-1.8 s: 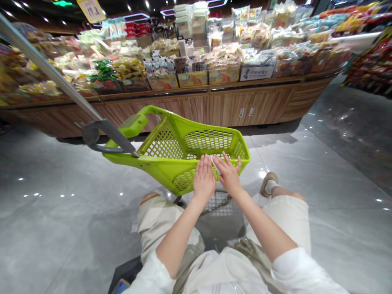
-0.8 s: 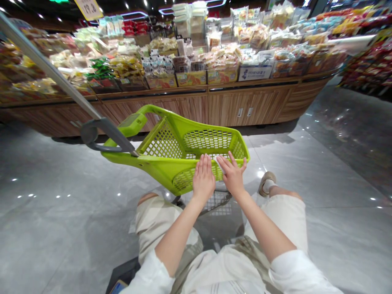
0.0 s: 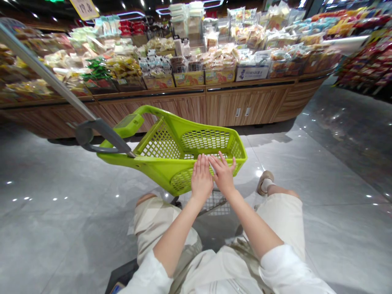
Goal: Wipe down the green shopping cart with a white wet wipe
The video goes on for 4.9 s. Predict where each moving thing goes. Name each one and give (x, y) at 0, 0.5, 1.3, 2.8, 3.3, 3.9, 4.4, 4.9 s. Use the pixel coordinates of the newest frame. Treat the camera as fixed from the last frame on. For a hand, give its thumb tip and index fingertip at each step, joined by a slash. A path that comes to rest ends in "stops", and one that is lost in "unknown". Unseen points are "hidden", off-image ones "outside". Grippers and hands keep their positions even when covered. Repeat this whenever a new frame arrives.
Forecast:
green shopping cart: (184, 152) (184, 151) (183, 152) (185, 151) (187, 151) (190, 146) (193, 139) (193, 137)
white wet wipe: (209, 159) (243, 159) (241, 160) (215, 159) (245, 159) (219, 181) (228, 160) (206, 167)
left hand: (209, 173)/(207, 157) (209, 173)/(208, 156) (207, 174)/(205, 157) (209, 174)/(207, 156) (210, 172)/(210, 156) (196, 161)/(185, 149) (205, 187)/(201, 171) (200, 182)/(199, 163)
right hand: (217, 171)/(207, 158) (250, 173)/(243, 157) (248, 173)/(239, 158) (223, 171)/(213, 158) (253, 172)/(245, 158) (232, 197)/(218, 180) (239, 174)/(228, 161) (215, 177)/(202, 167)

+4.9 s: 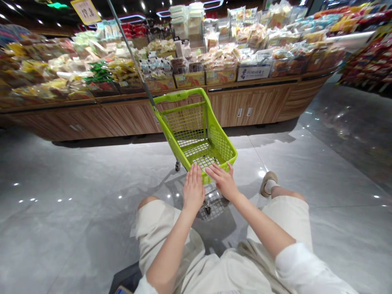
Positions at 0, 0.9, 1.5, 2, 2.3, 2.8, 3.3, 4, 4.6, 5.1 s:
white wet wipe: (208, 170) (214, 168) (205, 172) (235, 155) (204, 171) (233, 157) (221, 165) (215, 169) (204, 171) (223, 164)
right hand: (218, 180)/(204, 170) (230, 177)/(216, 168) (216, 185)/(203, 172) (245, 168)/(235, 155) (212, 184)/(201, 171) (241, 170)/(232, 156) (234, 176)/(222, 163) (227, 180)/(214, 168) (215, 186)/(202, 173) (229, 176)/(219, 163)

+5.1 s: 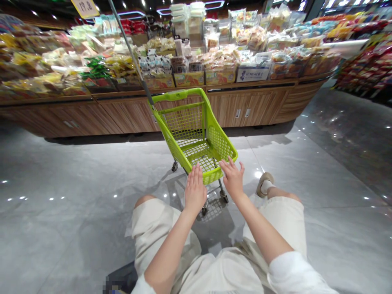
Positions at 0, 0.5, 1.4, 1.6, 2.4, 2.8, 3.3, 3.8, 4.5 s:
white wet wipe: (220, 163) (232, 156) (219, 165) (203, 171) (207, 172) (231, 158) (218, 167) (202, 172) (208, 171)
right hand: (226, 175)/(217, 163) (243, 168)/(232, 156) (226, 178)/(217, 164) (209, 186)/(199, 173) (219, 182)/(206, 171) (239, 169)/(229, 157) (232, 176)/(218, 167) (210, 186)/(199, 173) (216, 184)/(205, 170)

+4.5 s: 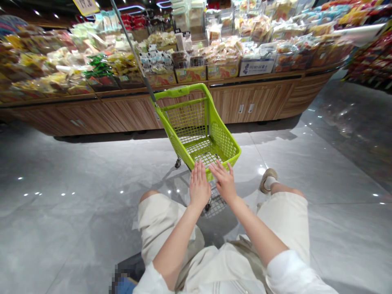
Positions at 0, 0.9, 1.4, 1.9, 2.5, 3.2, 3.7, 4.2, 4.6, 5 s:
white wet wipe: (211, 167) (205, 168) (225, 159) (234, 154) (216, 166) (209, 168) (216, 165) (235, 153) (206, 169) (236, 153)
right hand: (219, 180)/(208, 166) (215, 181)/(202, 169) (231, 171)/(222, 157) (244, 167)/(233, 153) (227, 174)/(213, 165) (219, 178)/(206, 168) (222, 176)/(212, 164) (247, 164)/(236, 153) (215, 180)/(202, 169) (246, 165)/(235, 153)

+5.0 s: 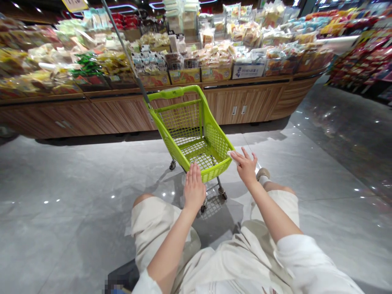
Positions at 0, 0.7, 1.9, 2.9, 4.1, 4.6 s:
white wet wipe: (230, 154) (230, 153) (218, 164) (200, 169) (220, 162) (201, 169)
right hand: (241, 165)/(230, 154) (241, 164)/(230, 154) (225, 173)/(215, 159) (205, 182)/(197, 168) (233, 171)/(220, 160) (206, 181)/(198, 168)

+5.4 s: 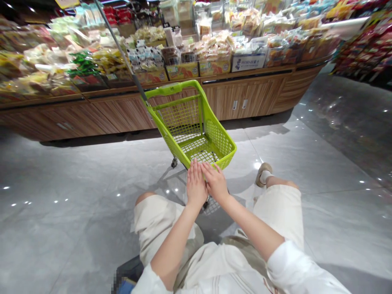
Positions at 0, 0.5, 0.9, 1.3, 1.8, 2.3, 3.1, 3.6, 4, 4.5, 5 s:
white wet wipe: (203, 166) (229, 151) (203, 165) (230, 150) (202, 167) (226, 153) (229, 152) (213, 163) (222, 157) (231, 151) (201, 167)
right hand: (209, 179)/(199, 165) (240, 162)/(229, 149) (211, 178)/(199, 166) (240, 161)/(230, 149) (211, 178)/(198, 167) (233, 165)/(223, 152) (236, 164)/(227, 151) (227, 173)/(213, 161) (228, 169)/(218, 156) (242, 164)/(229, 152) (211, 180)/(198, 169)

